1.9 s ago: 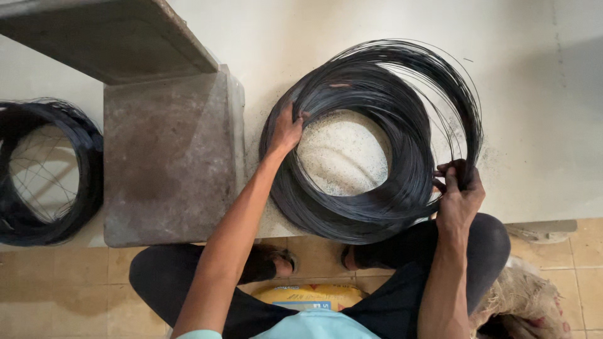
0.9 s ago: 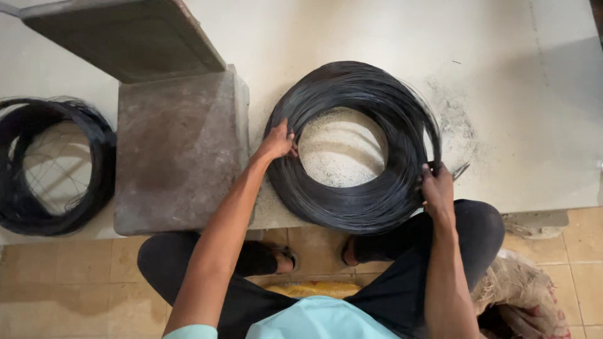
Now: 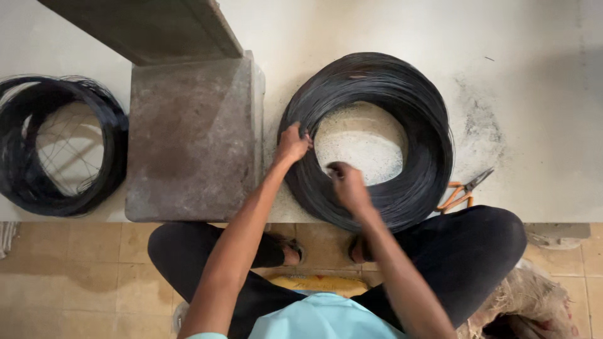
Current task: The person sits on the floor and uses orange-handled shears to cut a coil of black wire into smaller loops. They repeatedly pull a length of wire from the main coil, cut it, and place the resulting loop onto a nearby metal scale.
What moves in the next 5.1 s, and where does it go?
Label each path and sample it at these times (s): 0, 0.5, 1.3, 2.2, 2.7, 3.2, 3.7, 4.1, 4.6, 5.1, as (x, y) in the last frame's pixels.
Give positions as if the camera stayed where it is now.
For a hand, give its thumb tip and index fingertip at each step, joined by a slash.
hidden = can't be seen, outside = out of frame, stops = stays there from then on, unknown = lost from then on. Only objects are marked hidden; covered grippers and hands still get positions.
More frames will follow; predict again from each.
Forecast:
left hand: (308, 135)/(306, 132) (302, 135)/(299, 126) (305, 132)/(299, 127) (305, 132)/(302, 129) (306, 131)/(301, 130) (308, 132)/(302, 128) (306, 132)/(299, 132) (313, 134)/(296, 135) (317, 153)/(301, 137) (311, 140)/(311, 147)
right hand: (330, 171)/(328, 164) (308, 164)/(309, 164) (304, 156)/(305, 156) (304, 159)/(303, 158) (308, 150)/(307, 149) (312, 166)/(314, 159) (310, 163)/(309, 162) (309, 169)/(305, 168) (308, 167)/(306, 163) (308, 175)/(312, 176)

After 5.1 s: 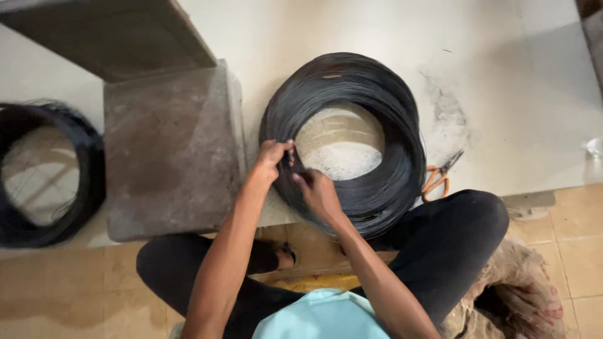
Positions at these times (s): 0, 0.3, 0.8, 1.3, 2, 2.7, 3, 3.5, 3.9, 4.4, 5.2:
bundle of black wire loops: (344, 147) (347, 148) (351, 146) (346, 145) (339, 141) (332, 139) (340, 143) (345, 147) (363, 153) (369, 128) (351, 128)
left hand: (292, 142)/(293, 148) (301, 128)/(302, 127) (283, 135)/(287, 141) (279, 148)/(284, 151) (264, 135)/(277, 146) (270, 137)/(273, 153) (273, 107)/(279, 117) (299, 104)/(291, 110) (284, 143)/(281, 138) (273, 133)/(274, 134) (262, 121)/(248, 111)
right hand: (294, 174)/(297, 176) (336, 288)/(333, 292) (407, 218)/(386, 204) (393, 190)/(394, 205) (393, 135)/(458, 126) (257, 126)/(260, 127) (260, 148)/(265, 141) (410, 209)/(378, 200) (438, 197)/(428, 205) (435, 156)/(439, 172) (400, 136)/(396, 142)

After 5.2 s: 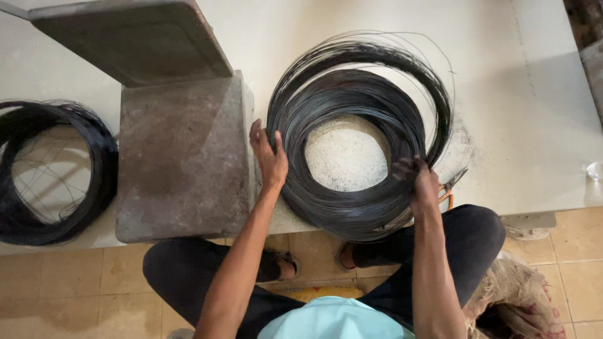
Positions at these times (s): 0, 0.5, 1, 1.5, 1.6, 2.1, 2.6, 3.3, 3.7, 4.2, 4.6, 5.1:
bundle of black wire loops: (360, 141) (372, 139) (373, 142) (379, 148) (379, 147) (367, 157) (354, 155) (350, 153) (348, 157) (344, 157) stops
left hand: (276, 130)/(262, 120) (296, 126)/(282, 127) (298, 137)/(280, 123) (292, 128)/(289, 114) (298, 133)/(296, 112) (305, 150)/(290, 125) (290, 132)/(283, 126) (287, 134)/(280, 130) (268, 125)/(281, 133) (318, 191)/(313, 165) (311, 192)/(313, 170) (254, 179)/(292, 168)
right hand: (407, 151)/(402, 157) (439, 164)/(431, 186) (435, 173)/(430, 195) (441, 174)/(436, 195) (441, 172)/(439, 194) (441, 166)/(437, 177) (405, 170)/(416, 174) (292, 228)/(312, 170) (298, 201)/(306, 202) (302, 203)/(309, 199) (303, 213)/(308, 200) (296, 219)/(306, 205)

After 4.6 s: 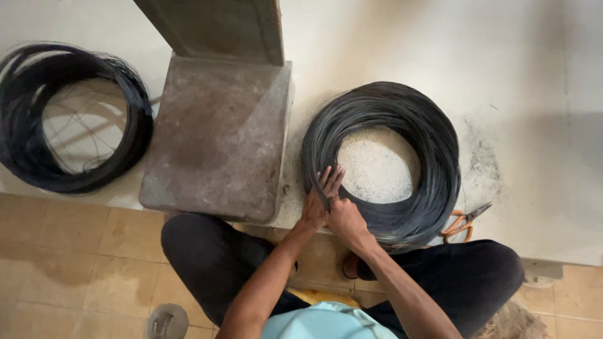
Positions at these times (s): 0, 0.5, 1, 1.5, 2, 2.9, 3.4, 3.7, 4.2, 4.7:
bundle of black wire loops: (380, 166) (378, 166) (382, 168) (377, 171) (396, 168) (421, 168) (443, 159) (445, 155) (425, 159) (428, 159)
left hand: (339, 192)/(346, 171) (290, 168)/(327, 166) (329, 163)/(337, 165) (328, 190)/(322, 180) (320, 208)/(320, 192) (330, 207)/(334, 184) (340, 206)/(344, 183) (342, 203)/(347, 182) (343, 186)/(346, 171) (338, 182)/(340, 167)
right hand: (325, 212)/(332, 200) (321, 216)/(331, 205) (358, 280)/(347, 265) (418, 221)/(411, 231) (458, 215)/(443, 210) (463, 222)/(455, 228) (498, 223)/(483, 222) (504, 214)/(487, 220) (479, 192)/(462, 200) (493, 205)/(496, 180)

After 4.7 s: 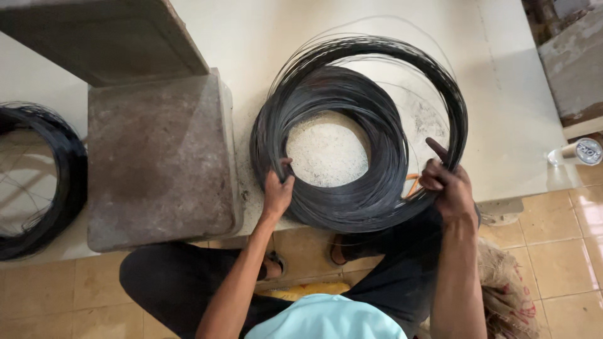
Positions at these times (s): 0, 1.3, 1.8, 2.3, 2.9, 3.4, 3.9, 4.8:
bundle of black wire loops: (366, 135) (366, 139) (375, 124) (365, 128) (346, 150) (347, 157) (347, 162) (329, 152)
left hand: (290, 178)/(289, 162) (294, 126)/(261, 118) (288, 119)/(277, 115) (292, 126)/(280, 116) (281, 134)/(278, 137) (256, 145)/(256, 151) (265, 168)/(257, 161) (255, 149)/(258, 151)
right hand: (430, 165)/(429, 140) (446, 175)/(429, 175) (454, 143)/(443, 151) (445, 109)/(439, 117) (417, 146)/(409, 154) (425, 156)/(419, 167) (424, 154)/(420, 168) (324, 259)/(322, 244)

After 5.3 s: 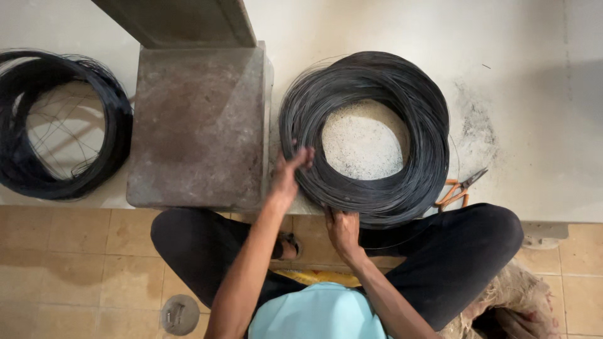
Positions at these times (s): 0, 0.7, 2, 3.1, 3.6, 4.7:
left hand: (304, 148)/(296, 142) (326, 187)/(311, 171) (336, 193)/(333, 193) (347, 204)/(343, 185) (338, 204)/(340, 184) (342, 191)/(344, 181)
right hand: (324, 204)/(328, 204) (331, 205)/(330, 211) (341, 222)/(339, 206) (333, 232)/(335, 212) (346, 224)/(350, 208) (344, 228)/(349, 206)

